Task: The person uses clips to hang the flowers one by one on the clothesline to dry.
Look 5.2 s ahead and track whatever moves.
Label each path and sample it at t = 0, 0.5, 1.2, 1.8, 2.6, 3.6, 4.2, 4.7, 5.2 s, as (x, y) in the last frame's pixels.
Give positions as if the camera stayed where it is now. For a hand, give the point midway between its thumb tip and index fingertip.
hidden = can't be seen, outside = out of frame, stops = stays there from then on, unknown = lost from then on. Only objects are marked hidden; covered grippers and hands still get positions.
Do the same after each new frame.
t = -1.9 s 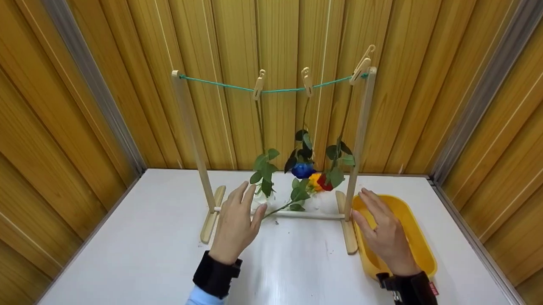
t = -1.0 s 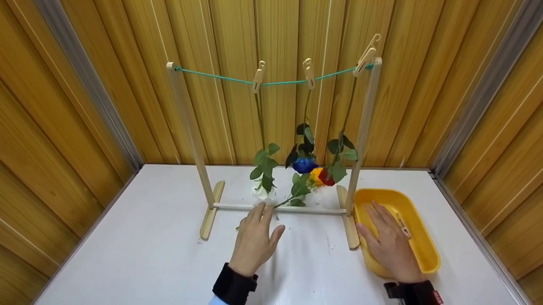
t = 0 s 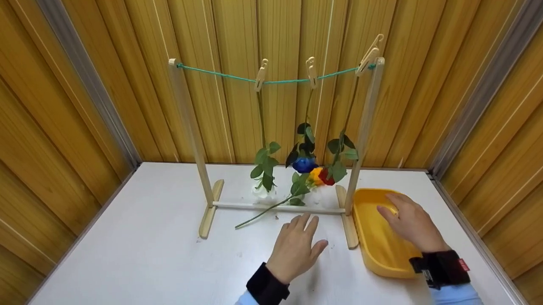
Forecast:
beige clothespin: hidden hidden hidden hidden hidden (335, 224) (328, 224) (332, 224) (345, 218)
left hand: (327, 232) (340, 234) (359, 237) (357, 236) (342, 231) (332, 229) (332, 235) (318, 226) (283, 216)
right hand: (386, 203) (385, 206) (391, 226) (397, 226) (371, 210) (340, 222) (334, 223) (336, 224) (347, 220)

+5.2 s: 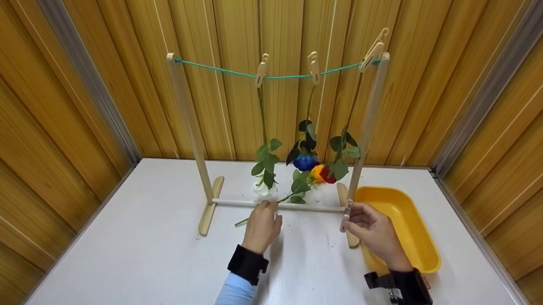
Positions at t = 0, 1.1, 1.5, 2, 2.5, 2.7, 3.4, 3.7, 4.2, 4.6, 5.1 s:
orange rose with green stem: (292, 195) (288, 194) (294, 201) (300, 208) (301, 214) (300, 222) (296, 235) (295, 237) (294, 242) stops
left hand: (283, 215) (270, 221) (272, 217) (267, 223) (261, 227) (261, 228) (262, 233) stops

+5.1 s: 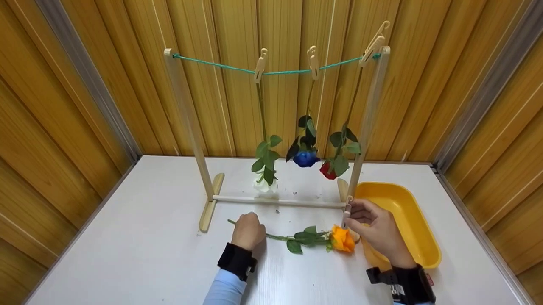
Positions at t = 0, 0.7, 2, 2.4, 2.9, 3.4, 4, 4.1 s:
orange rose with green stem: (292, 239) (289, 241) (280, 215) (279, 214) (278, 211) (276, 205) (266, 197) hidden
beige clothespin: (347, 213) (347, 212) (346, 213) (345, 212) (339, 212) (329, 199) (320, 177) hidden
left hand: (262, 230) (265, 233) (252, 199) (256, 197) (256, 194) (259, 184) (258, 169) unknown
right hand: (350, 216) (350, 216) (348, 215) (349, 214) (342, 214) (333, 204) (322, 182) unknown

